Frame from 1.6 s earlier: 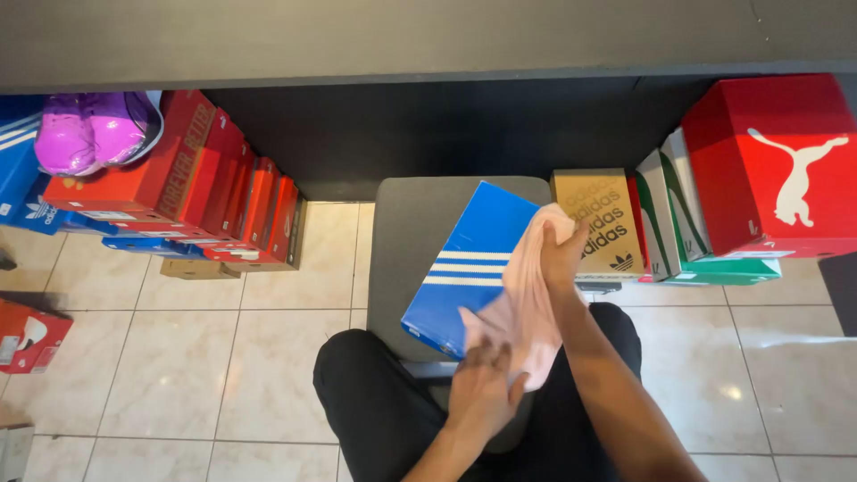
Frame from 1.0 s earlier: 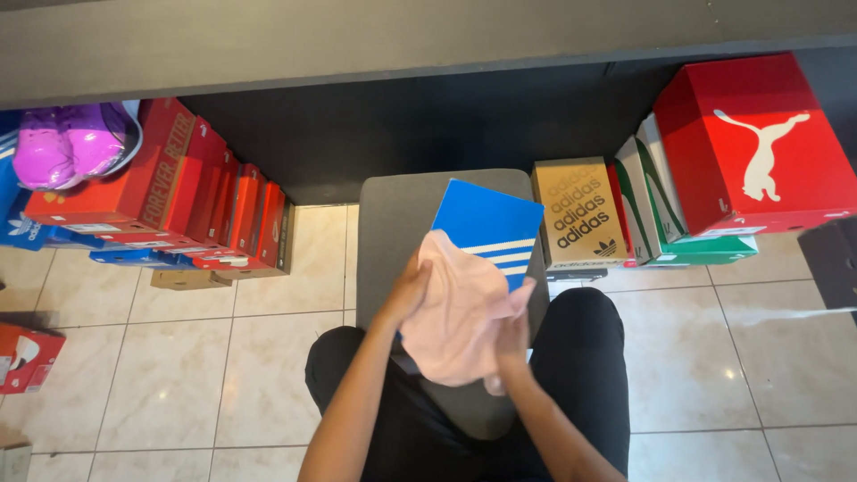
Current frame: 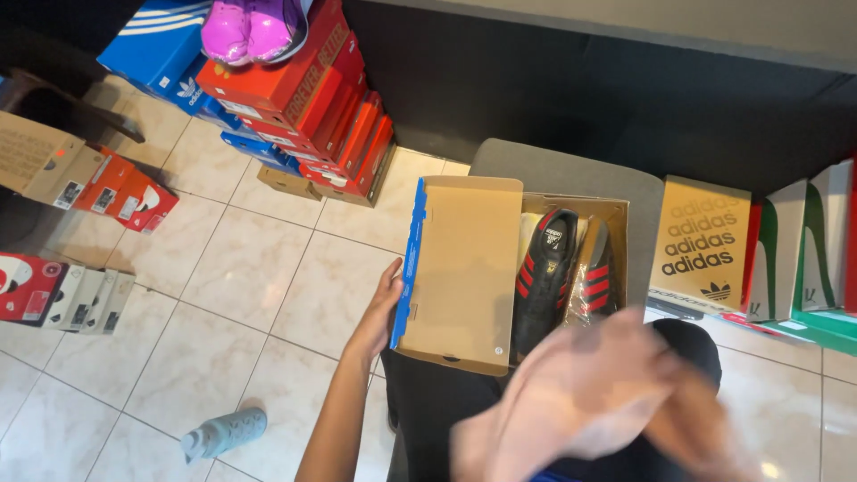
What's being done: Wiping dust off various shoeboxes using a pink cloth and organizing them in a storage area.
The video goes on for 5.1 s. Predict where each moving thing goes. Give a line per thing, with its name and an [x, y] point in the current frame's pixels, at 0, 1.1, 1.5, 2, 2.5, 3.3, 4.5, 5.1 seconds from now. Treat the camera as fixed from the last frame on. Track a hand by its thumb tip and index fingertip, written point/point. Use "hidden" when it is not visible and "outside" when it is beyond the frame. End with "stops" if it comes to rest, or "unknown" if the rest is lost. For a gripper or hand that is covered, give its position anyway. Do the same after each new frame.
pink cloth: [569, 395] [664, 376] [718, 426] [645, 410] [607, 431] [552, 368] [586, 358] [535, 352]
blue Adidas shoebox with white stripes: [516, 274] [651, 264] [638, 275] [563, 298] stops
left hand: [401, 280]/[403, 260] [551, 378]/[567, 387] [588, 380]/[562, 349] [463, 314]/[462, 295] [535, 378]/[519, 369] [458, 355]/[460, 353] [470, 288]/[473, 293] [458, 290]/[475, 295]
right hand: [656, 377]/[639, 359] [759, 422]/[714, 410] [855, 460]/[803, 446] [741, 449]/[679, 356] [737, 463]/[671, 392] [611, 416]/[594, 396] [622, 402]/[632, 355] [493, 398]/[483, 395]

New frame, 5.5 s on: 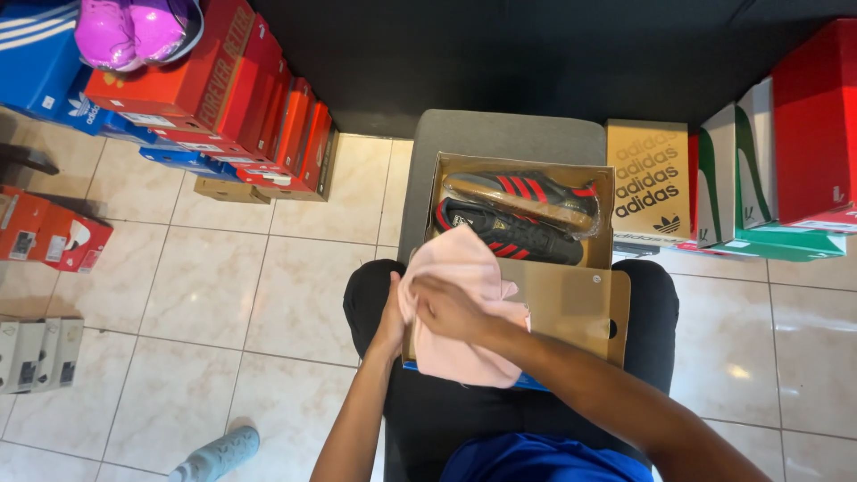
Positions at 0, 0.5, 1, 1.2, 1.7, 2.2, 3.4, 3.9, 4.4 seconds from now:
pink cloth: [463, 301] [542, 303] [578, 340] [536, 341] [496, 298] [466, 295] [555, 336] [442, 350] [453, 273]
left hand: [400, 265]/[425, 266] [419, 266]/[432, 274] [407, 279]/[437, 282] [408, 278]/[435, 281] [424, 266]/[435, 276] [419, 271]/[436, 277] [408, 283]/[431, 282] [410, 264]/[433, 271] [407, 279]/[431, 280]
right hand: [420, 305]/[410, 301] [527, 301]/[523, 269] [565, 385]/[583, 392] [481, 372]/[524, 374] [483, 303]/[478, 276] [441, 350]/[417, 325] [574, 348]/[557, 341] [450, 358]/[441, 357] [466, 274]/[455, 272]

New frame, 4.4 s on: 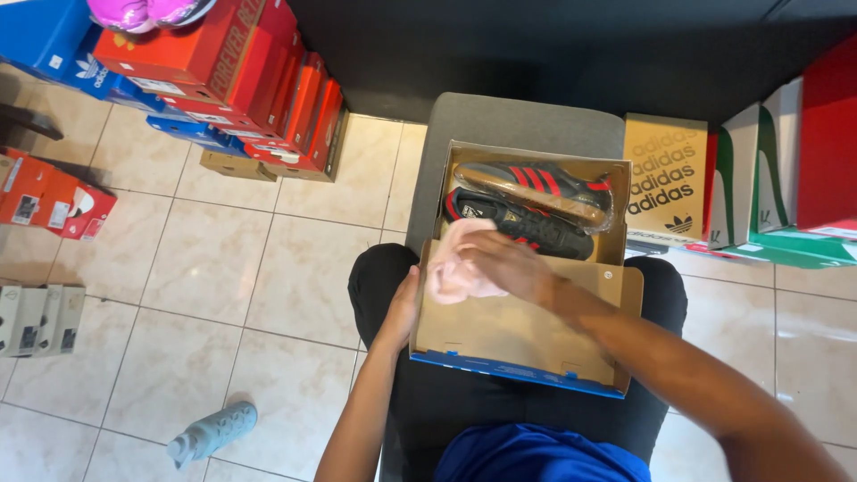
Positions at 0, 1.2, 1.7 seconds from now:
pink cloth: [461, 262] [706, 283] [454, 190]
blue Adidas shoebox with white stripes: [530, 262] [535, 196] [536, 202]
left hand: [413, 265]/[437, 267] [420, 220]/[441, 203] [440, 261]/[453, 258]
right hand: [473, 264]/[463, 261] [788, 281]/[755, 273] [440, 211]/[423, 184]

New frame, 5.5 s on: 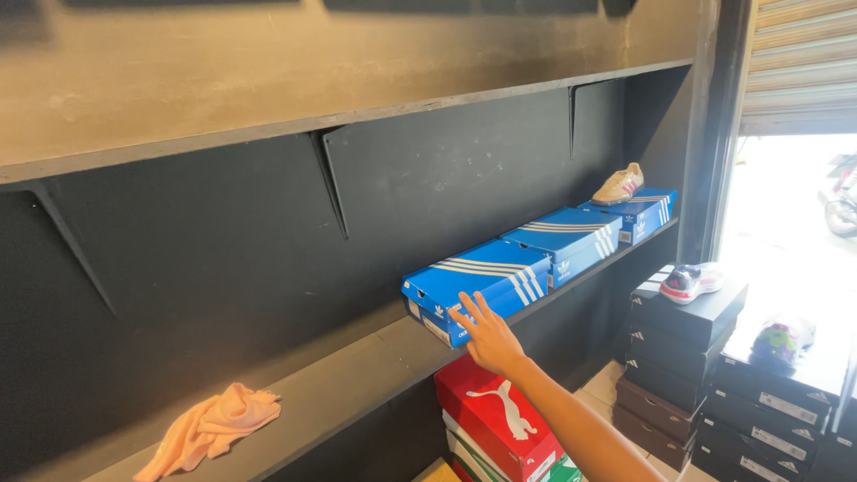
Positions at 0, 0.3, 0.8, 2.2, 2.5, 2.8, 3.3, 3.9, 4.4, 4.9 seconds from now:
pink cloth: [214, 427] [214, 427] [214, 427] [214, 427] [214, 427] [214, 427] [214, 427] [214, 427] [214, 427] outside
blue Adidas shoebox with white stripes: [477, 285] [482, 281] [466, 300] stops
tan cardboard Adidas shoebox: [439, 473] [439, 473] [439, 473] [439, 473] [446, 474] outside outside outside outside outside
right hand: [474, 338]/[449, 311] [483, 333]/[456, 308] [496, 441]/[513, 455] outside outside outside outside outside [263, 465]/[257, 448] outside

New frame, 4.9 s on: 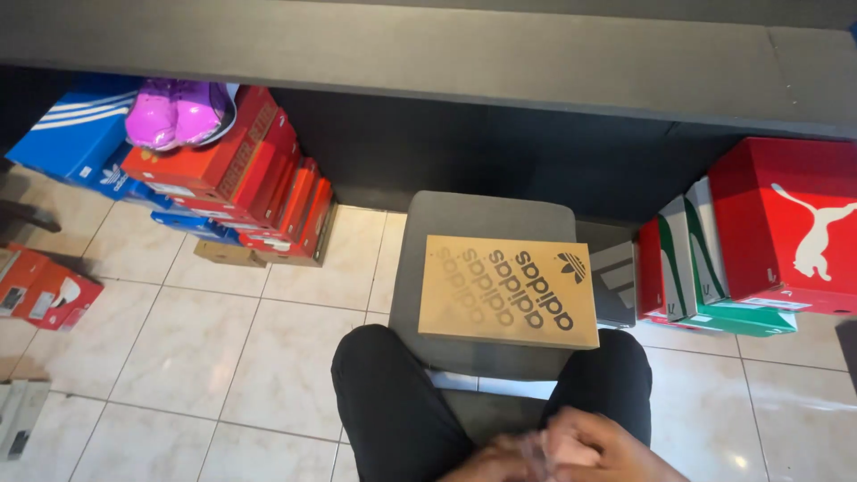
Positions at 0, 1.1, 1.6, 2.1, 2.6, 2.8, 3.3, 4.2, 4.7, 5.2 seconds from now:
pink cloth: [556, 453] [504, 280] [491, 268] [530, 403] [547, 389] [564, 427] [506, 275] [498, 279] [516, 311] [514, 289]
left hand: [690, 466]/[677, 399] [465, 315]/[461, 289] [439, 295]/[432, 260] [467, 411]/[464, 400] [453, 424]/[426, 422] [441, 465]/[417, 441] [481, 276]/[482, 251] [444, 303]/[429, 268] [476, 327]/[475, 299] [524, 298]/[518, 265]
right hand: [556, 464]/[554, 452] [512, 294]/[508, 281] [458, 302]/[461, 280] [614, 434]/[643, 434] [669, 419]/[662, 417] [675, 474]/[678, 472] [555, 272]/[557, 244] [463, 297]/[462, 263] [529, 320]/[528, 299] [536, 290]/[543, 263]

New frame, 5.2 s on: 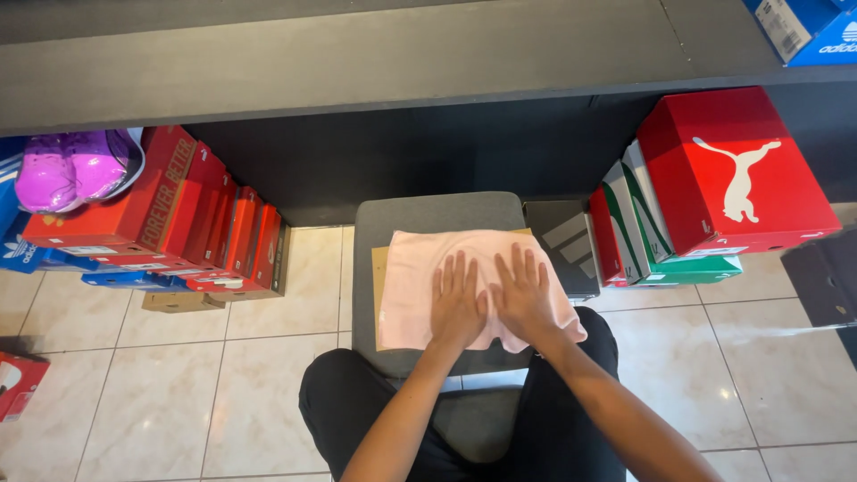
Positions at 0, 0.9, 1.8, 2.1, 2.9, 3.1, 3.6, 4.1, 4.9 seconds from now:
pink cloth: [471, 288] [464, 287] [463, 322] [461, 317] [453, 327] [454, 322] [455, 291] [458, 322] [449, 307]
tan cardboard Adidas shoebox: [462, 285] hidden [458, 299] [457, 296] [450, 314] [454, 321] stops
left hand: [484, 294]/[474, 261] [421, 303]/[403, 271] [395, 335]/[369, 307] [394, 327]/[362, 302] [404, 374]/[364, 348] [449, 359]/[442, 323] [434, 305]/[421, 269] [448, 366]/[432, 324] [450, 343]/[439, 304]
right hand: [495, 285]/[499, 255] [495, 276]/[487, 244] [520, 312]/[532, 295] [516, 299]/[525, 292] [522, 310]/[536, 277] [471, 356]/[459, 327] [452, 299]/[436, 270] [490, 343]/[475, 307] [449, 299]/[443, 262]

